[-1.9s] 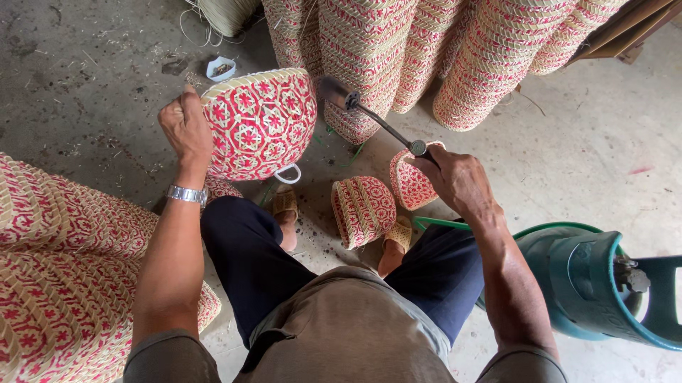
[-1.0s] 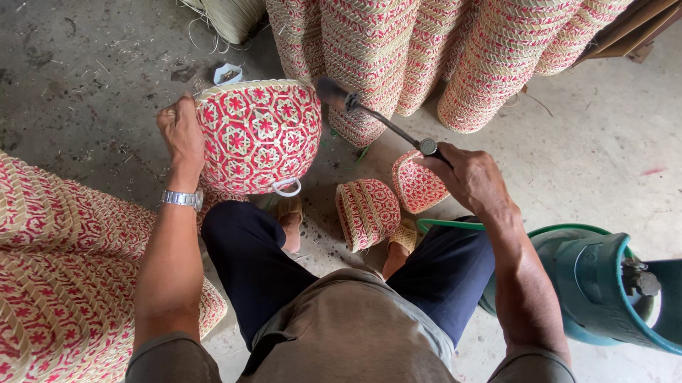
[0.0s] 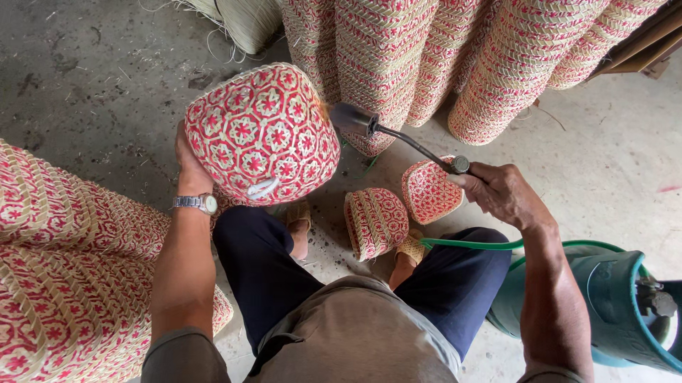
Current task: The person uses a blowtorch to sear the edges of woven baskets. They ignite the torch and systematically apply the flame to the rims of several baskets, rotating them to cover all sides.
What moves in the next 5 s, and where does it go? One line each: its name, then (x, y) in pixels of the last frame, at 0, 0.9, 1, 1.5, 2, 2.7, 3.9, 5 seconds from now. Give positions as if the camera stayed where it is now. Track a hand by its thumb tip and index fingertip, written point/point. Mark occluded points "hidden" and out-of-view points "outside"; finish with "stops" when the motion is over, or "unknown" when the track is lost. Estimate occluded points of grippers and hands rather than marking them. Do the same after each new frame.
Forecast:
red patterned woven basket lid with white loop: (262, 134) (259, 105) (260, 104) (267, 82) (269, 80) (263, 84) (281, 120) (286, 129)
gas blowtorch with green hose: (422, 150) (423, 162) (424, 160) (408, 166) (397, 174) (398, 166) (418, 139) (404, 142)
left hand: (181, 119)/(207, 107) (189, 117)/(213, 97) (197, 116)/(221, 96) (224, 121)/(244, 105) (224, 117)/(243, 98) (210, 126)/(225, 103) (213, 108)/(234, 128) (238, 117)/(254, 132)
right hand: (456, 182)/(460, 190) (453, 189)/(457, 195) (451, 190)/(452, 192) (435, 200)/(445, 205) (422, 205)/(425, 199) (424, 195)/(427, 194) (447, 163)/(447, 167) (432, 169)/(433, 163)

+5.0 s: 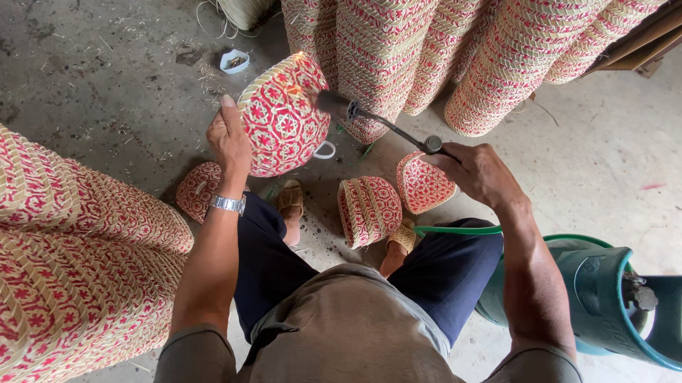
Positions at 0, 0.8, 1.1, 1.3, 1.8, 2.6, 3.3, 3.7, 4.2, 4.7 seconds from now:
red patterned woven basket lid with white loop: (281, 116) (295, 111) (291, 101) (277, 91) (261, 81) (261, 83) (247, 83) (255, 75) (294, 90) (307, 107)
gas blowtorch with green hose: (404, 134) (391, 147) (396, 150) (400, 161) (393, 154) (416, 133) (401, 131) (411, 112) (362, 78) (404, 96)
left hand: (231, 102)/(247, 119) (277, 116)/(283, 106) (260, 114)/(265, 103) (237, 111)/(244, 101) (227, 109)/(233, 92) (197, 102)/(207, 89) (267, 136)/(273, 124) (285, 158)/(293, 146) (313, 170)/(314, 167) (344, 175)/(348, 161)
right hand: (432, 163)/(433, 156) (421, 176)/(423, 167) (422, 182)/(424, 174) (425, 188)/(428, 179) (421, 180)/(423, 173) (441, 161)/(442, 171) (432, 161)/(432, 154) (433, 141)/(433, 138) (385, 112)/(397, 116) (380, 143)/(392, 153)

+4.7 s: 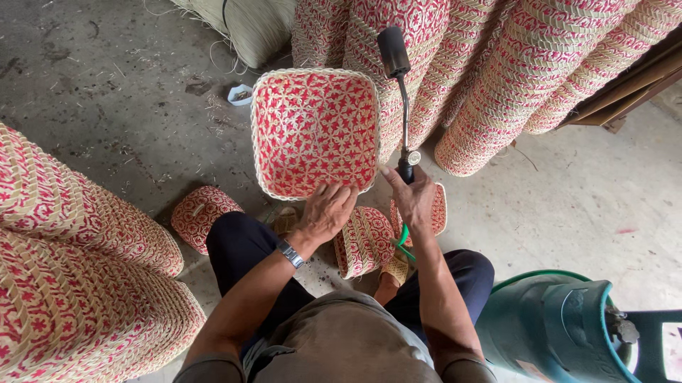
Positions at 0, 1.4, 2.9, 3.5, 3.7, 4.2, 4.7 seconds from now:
red patterned woven basket lid with white loop: (315, 133) (352, 166) (298, 126) (274, 124) (280, 128) (272, 119) (277, 122)
gas blowtorch with green hose: (406, 126) (363, 179) (366, 179) (355, 181) (347, 167) (364, 185) (382, 172)
left hand: (348, 198)/(352, 184) (312, 185)/(314, 174) (288, 182)/(277, 166) (285, 183)/(262, 170) (290, 188)/(267, 173) (278, 178)/(265, 166) (272, 174)/(264, 162)
right hand: (383, 168)/(395, 178) (383, 205)/(392, 208) (381, 209)/(394, 210) (373, 206)/(386, 207) (359, 194)/(372, 197) (387, 211)/(396, 209) (402, 196)/(409, 199)

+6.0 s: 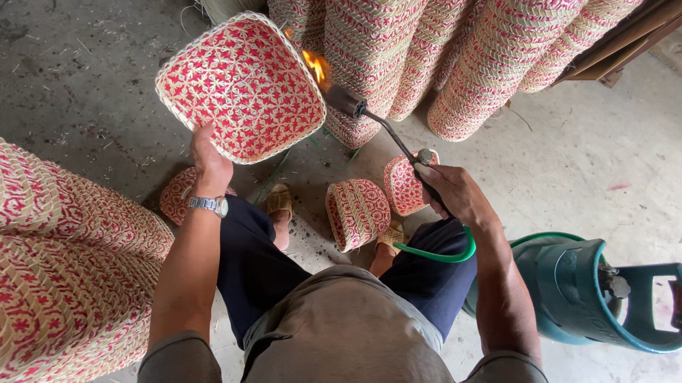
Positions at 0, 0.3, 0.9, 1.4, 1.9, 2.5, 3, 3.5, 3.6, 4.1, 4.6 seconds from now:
red patterned woven basket lid with white loop: (241, 88) (232, 90) (257, 96) (287, 113) (317, 123) (300, 126) (297, 134) (279, 119) (278, 121) (268, 116) (298, 116)
gas blowtorch with green hose: (401, 144) (399, 150) (376, 147) (348, 132) (343, 147) (389, 141) (380, 142) (391, 161) (392, 147) (374, 148) (354, 147)
left hand: (209, 126)/(211, 112) (204, 128)/(205, 113) (231, 135)/(214, 117) (261, 150)/(251, 131) (285, 153)/(283, 141) (272, 152)/(272, 139) (264, 151)/(261, 133) (247, 148)/(242, 129) (246, 153)/(244, 135) (237, 150)/(234, 132) (276, 160)/(272, 139)
right hand: (423, 167)/(425, 195) (424, 177)/(423, 201) (391, 173)/(395, 179) (366, 167)/(370, 170) (362, 173)/(366, 172) (399, 174)/(398, 176) (395, 174)/(395, 179) (408, 184)/(412, 211) (407, 176)/(410, 203) (400, 175)/(400, 191) (377, 176)/(379, 180)

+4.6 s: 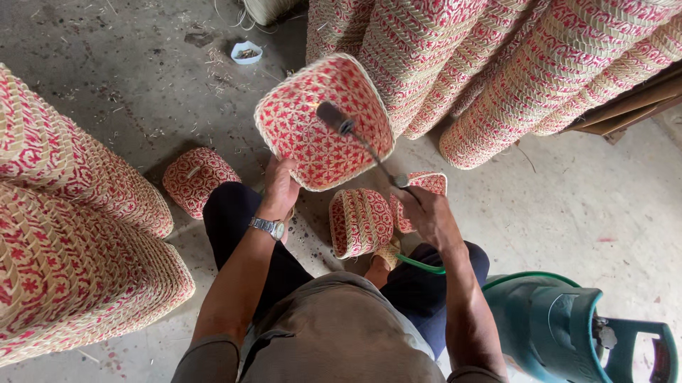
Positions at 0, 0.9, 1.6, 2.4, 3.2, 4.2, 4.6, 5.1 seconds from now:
red patterned woven basket lid with white loop: (324, 122) (357, 169) (313, 114) (281, 105) (308, 126) (271, 113) (272, 96) (285, 101)
gas blowtorch with green hose: (378, 161) (414, 114) (352, 184) (374, 169) (362, 146) (420, 180) (405, 180) (402, 172)
left hand: (296, 163)/(296, 142) (306, 180)/(301, 158) (288, 161)/(270, 148) (274, 164)/(249, 151) (290, 173)/(272, 155) (216, 86)/(221, 85) (253, 76)/(271, 58) (270, 112)/(268, 85)
right hand: (398, 192)/(398, 196) (413, 157)/(422, 160) (374, 207)/(376, 197) (388, 202)/(394, 200) (375, 183)/(380, 183) (442, 211)/(442, 235) (431, 205)/(433, 227) (424, 196)/(426, 216)

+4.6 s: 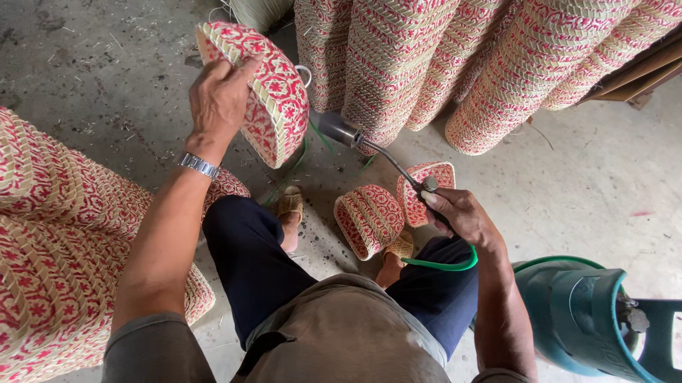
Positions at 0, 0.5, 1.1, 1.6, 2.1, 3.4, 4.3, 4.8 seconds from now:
red patterned woven basket lid with white loop: (261, 94) (276, 98) (261, 113) (220, 131) (218, 181) (210, 196) (205, 195) (211, 179)
gas blowtorch with green hose: (400, 168) (396, 161) (410, 156) (414, 140) (413, 144) (384, 142) stops
left hand: (240, 76)/(257, 56) (261, 111)/(258, 83) (200, 121)/(209, 114) (187, 165)/(195, 149) (187, 207)/(191, 206) (211, 189)/(211, 190) (233, 204)/(211, 184) (254, 176)/(237, 168)
right hand: (427, 192)/(432, 214) (420, 183)/(424, 203) (435, 178)/(441, 202) (433, 169)/(435, 195) (431, 174)/(432, 193) (399, 169)/(401, 174) (405, 175)/(405, 178) (400, 172)/(399, 177)

